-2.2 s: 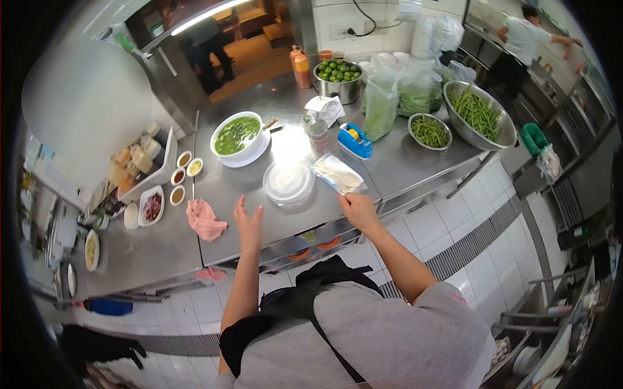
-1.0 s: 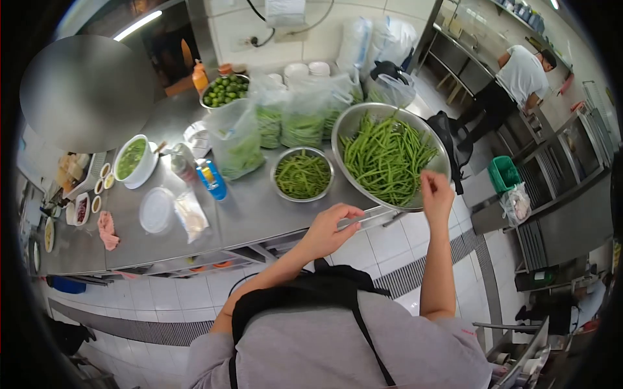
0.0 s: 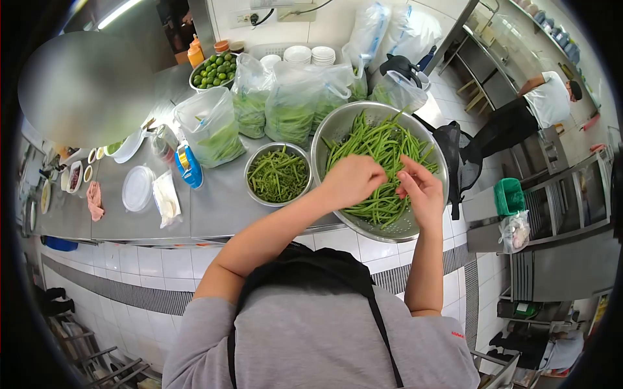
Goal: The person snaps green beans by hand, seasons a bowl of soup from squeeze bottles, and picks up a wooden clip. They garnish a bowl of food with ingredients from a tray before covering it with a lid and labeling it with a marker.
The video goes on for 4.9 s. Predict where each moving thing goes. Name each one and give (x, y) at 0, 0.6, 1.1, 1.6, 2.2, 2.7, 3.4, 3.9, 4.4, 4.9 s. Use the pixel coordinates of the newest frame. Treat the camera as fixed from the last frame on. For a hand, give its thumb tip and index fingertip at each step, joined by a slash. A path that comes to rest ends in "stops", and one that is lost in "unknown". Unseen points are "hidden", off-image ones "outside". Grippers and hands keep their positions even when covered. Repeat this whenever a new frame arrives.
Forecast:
handful of green beans: (397, 183) (403, 186) (393, 191) (391, 178) (411, 185) (415, 188) (415, 205) (401, 177) (398, 169) (399, 183)
left hand: (385, 177)/(382, 173) (393, 171)/(390, 166) (372, 148)/(372, 145) (376, 113)/(378, 109) (388, 145)/(389, 148) (399, 161)/(398, 161) (402, 121)/(400, 120) (412, 164)/(412, 159) (401, 161)/(399, 156) (337, 170)/(335, 162)
right hand: (396, 174)/(393, 171) (418, 185)/(417, 182) (405, 180)/(406, 176) (405, 172)/(406, 165) (430, 179)/(432, 170) (429, 188)/(432, 179) (432, 201)/(433, 194) (417, 166)/(422, 155) (405, 167)/(406, 156) (414, 182)/(414, 177)

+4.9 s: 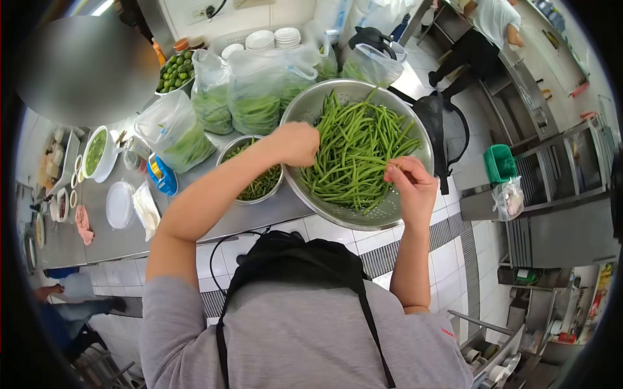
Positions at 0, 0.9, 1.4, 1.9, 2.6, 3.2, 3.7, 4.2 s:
handful of green beans: (375, 167) (362, 166) (326, 166) (293, 152) (214, 161) (200, 174) (193, 158) (194, 154)
left hand: (308, 159)/(306, 150) (254, 144)/(251, 146) (297, 174)/(299, 169) (238, 157)/(241, 153) (209, 166)/(220, 179) (190, 182)/(194, 190) (193, 149)/(201, 145) (197, 146)/(199, 141)
right hand: (391, 165)/(391, 159) (375, 161)/(374, 154) (344, 147)/(340, 140) (314, 133)/(310, 126) (232, 163)/(229, 153) (211, 186)/(212, 178) (236, 163)/(237, 153) (241, 157)/(238, 158)

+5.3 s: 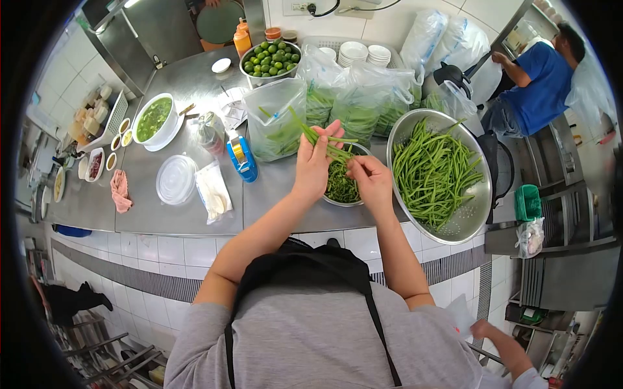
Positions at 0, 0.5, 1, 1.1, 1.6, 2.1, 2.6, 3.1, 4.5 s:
handful of green beans: (323, 144) (330, 143) (305, 137) (303, 128) (328, 99) hidden hidden hidden hidden
open plastic bag of green beans: (274, 120) (274, 120) (274, 120) (274, 120) (274, 120) (269, 134) (280, 126) (245, 136) hidden
pink cloth: (121, 192) (121, 192) (121, 192) (121, 192) (121, 192) (121, 192) (121, 192) (121, 192) (77, 238)
left hand: (323, 133)/(324, 128) (328, 135)/(329, 131) (313, 135)/(315, 127) (317, 138)/(316, 127) (287, 118)/(277, 86) (246, 106)/(255, 91) (267, 97)/(277, 78) (183, 193)/(182, 186) (68, 241)/(65, 238)
right hand: (353, 160)/(351, 158) (351, 162)/(353, 155) (350, 172)/(353, 165) (349, 174)/(351, 163) (336, 80)/(320, 86) (283, 121)/(284, 106) (293, 113)/(298, 92) (181, 168)/(180, 160) (64, 236)/(67, 236)

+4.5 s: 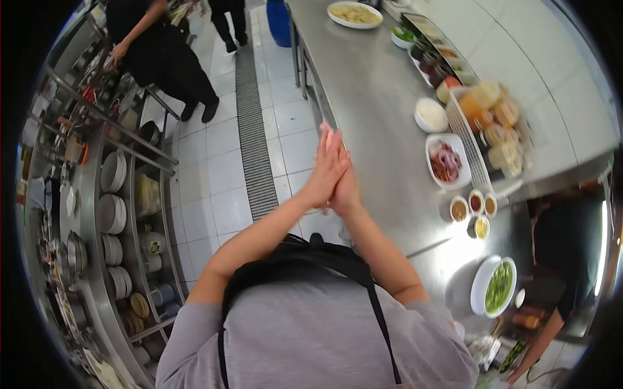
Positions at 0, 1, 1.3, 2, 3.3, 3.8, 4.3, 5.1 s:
pink cloth: (327, 136) (266, 34) (306, 8) (302, 14) (386, 88) (346, 87) (338, 70) (362, 71)
white bowl of vegetable stew: hidden outside outside outside (366, 36) (373, 48) (368, 27) (371, 45)
left hand: (333, 150)/(330, 127) (255, 19)/(257, 16) (264, 7)/(265, 7) outside (357, 19)/(365, 32) (362, 39)/(367, 48) (332, 36)/(338, 36) (356, 50)/(356, 49)
right hand: (347, 146)/(337, 133) (269, 2)/(271, 7) outside outside (404, 51)/(403, 51) (355, 60)/(357, 60) (351, 41)/(353, 43) (362, 57)/(365, 57)

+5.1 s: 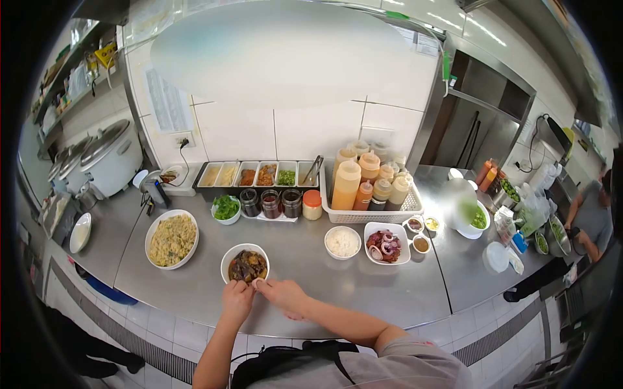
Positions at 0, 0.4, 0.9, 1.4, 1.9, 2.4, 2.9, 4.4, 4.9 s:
pink cloth: (259, 284) (265, 280) (257, 291) (272, 275) (371, 344) (430, 350) (412, 327) (296, 282) (296, 282)
white bowl of vegetable stew: (245, 265) (244, 270) (236, 277) (241, 272) (241, 272) (241, 272) (241, 272) (201, 215) (204, 198)
left hand: (253, 289)/(252, 288) (246, 297)/(247, 287) (245, 304)/(245, 297) (255, 309)/(248, 294) (387, 350)/(392, 342) (436, 342)/(440, 345) (367, 334)/(362, 326) (192, 231)/(186, 223) (196, 208)/(191, 205)
right hand: (266, 289)/(263, 282) (272, 291)/(266, 280) (254, 296)/(253, 290) (278, 284)/(272, 274) (376, 365)/(382, 352) (447, 372)/(452, 367) (423, 324)/(419, 313) (230, 168)/(231, 169) (239, 163)/(239, 164)

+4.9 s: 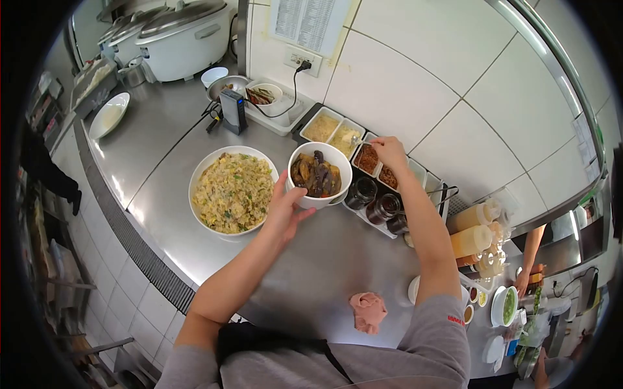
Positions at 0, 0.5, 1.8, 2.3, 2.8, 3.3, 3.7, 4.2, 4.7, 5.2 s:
pink cloth: (368, 311) (368, 311) (368, 311) (368, 311) (368, 311) (368, 311) (349, 298) (348, 291) (349, 313) (337, 330)
white bowl of vegetable stew: (319, 175) (321, 174) (369, 241) (369, 241) (363, 242) (325, 279) (307, 289) (312, 294) (314, 307) (290, 344)
metal spoon: (360, 141) (340, 156) (414, 201) (395, 234) (400, 227) hidden hidden hidden hidden hidden
left hand: (305, 189)/(289, 169) (306, 188)/(289, 168) (344, 246)/(330, 228) (345, 243)/(341, 242) (345, 241)/(341, 239) (300, 269)/(300, 265) (289, 254)/(294, 250) (301, 258)/(296, 260) (281, 298)/(285, 295) (281, 364)/(272, 340)
right hand: (374, 141)/(371, 140) (365, 157)/(362, 154) (417, 200)/(417, 195) (415, 225)/(413, 223) (428, 231)/(422, 227) (380, 290)/(379, 283) (342, 275)/(341, 270) (333, 283)/(342, 282) (343, 291)/(345, 284) (307, 318)/(301, 307)

